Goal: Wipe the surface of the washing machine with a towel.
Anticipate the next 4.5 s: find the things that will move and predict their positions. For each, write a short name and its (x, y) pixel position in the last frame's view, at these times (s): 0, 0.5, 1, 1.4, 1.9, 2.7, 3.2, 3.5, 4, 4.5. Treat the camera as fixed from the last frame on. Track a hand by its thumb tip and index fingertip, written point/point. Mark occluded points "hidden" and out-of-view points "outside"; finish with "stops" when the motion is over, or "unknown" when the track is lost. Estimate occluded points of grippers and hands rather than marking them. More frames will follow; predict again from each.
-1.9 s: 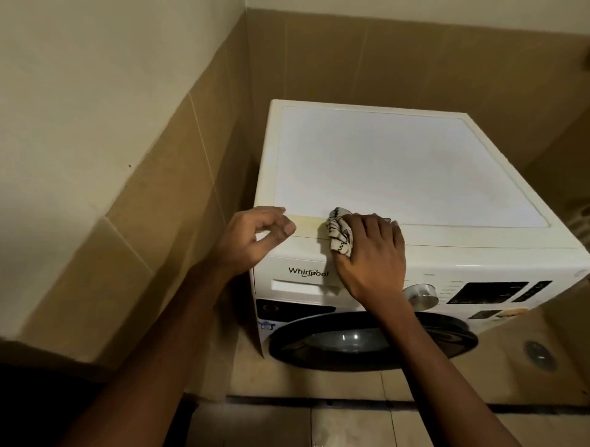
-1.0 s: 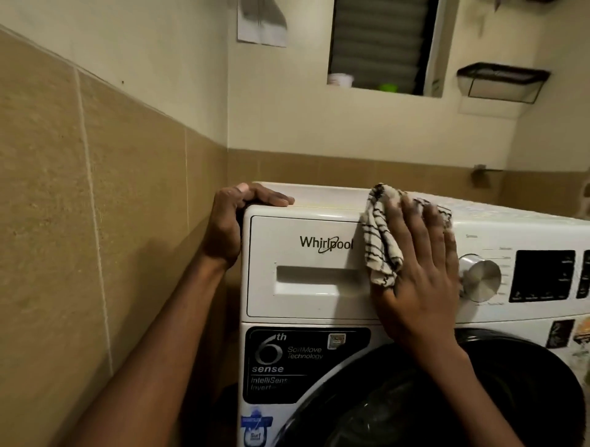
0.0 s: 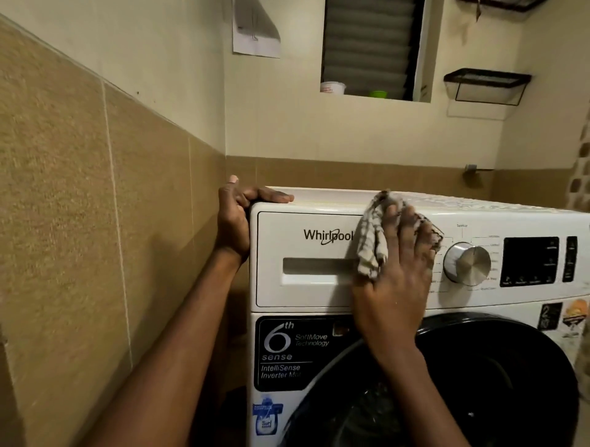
white towel with black checks: (383, 232) (289, 229) (297, 271) (310, 282) (323, 288) (299, 250) (366, 229) (319, 255) (310, 213) (236, 254)
left hand: (238, 178)/(284, 205) (238, 197)/(268, 214) (236, 179)/(287, 206) (237, 181)/(287, 206) (238, 183)/(285, 204) (240, 182)/(283, 203) (240, 183)/(283, 204) (240, 184)/(283, 205) (219, 190)/(262, 201) (167, 191)/(219, 188)
right hand: (361, 254)/(397, 211) (271, 258)/(299, 200) (284, 301)/(290, 245) (298, 311)/(321, 257) (293, 326)/(340, 271) (293, 280)/(294, 219) (352, 261)/(383, 205) (315, 283)/(320, 228) (304, 238)/(304, 186) (223, 298)/(249, 279)

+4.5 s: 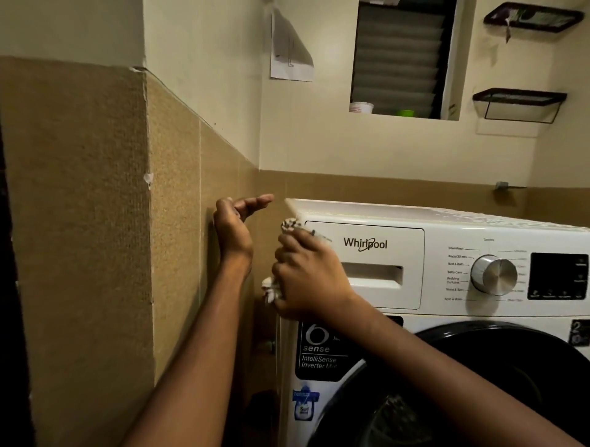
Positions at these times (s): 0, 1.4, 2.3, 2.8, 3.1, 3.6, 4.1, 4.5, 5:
white towel with black checks: (284, 256) (369, 251) (388, 243) (323, 270) (360, 283) (345, 288) (355, 288) stops
left hand: (228, 201)/(269, 200) (279, 208)/(314, 214) (275, 210)/(312, 215) stops
right hand: (274, 292)/(292, 279) (359, 275)/(372, 226) (361, 262)/(408, 219) (316, 296)/(316, 245) (352, 324)/(358, 267) (339, 317)/(343, 272) (355, 302)/(347, 281) (343, 306)/(335, 272) (352, 304)/(342, 274)

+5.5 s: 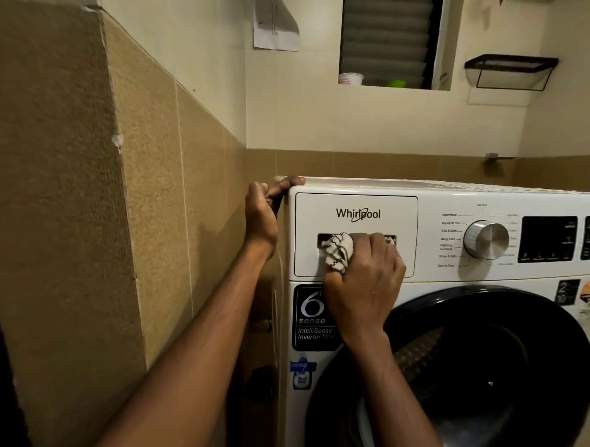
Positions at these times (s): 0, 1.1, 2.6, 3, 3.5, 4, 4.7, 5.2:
white towel with black checks: (343, 251) (351, 262) (377, 197) (389, 103) outside outside outside hidden
left hand: (265, 186)/(300, 187) (264, 186)/(299, 191) (278, 152)/(310, 180) (342, 83)/(332, 72) outside outside outside unknown
right hand: (340, 268)/(351, 244) (350, 275)/(341, 242) (369, 236)/(371, 172) (404, 119)/(385, 89) outside outside outside unknown

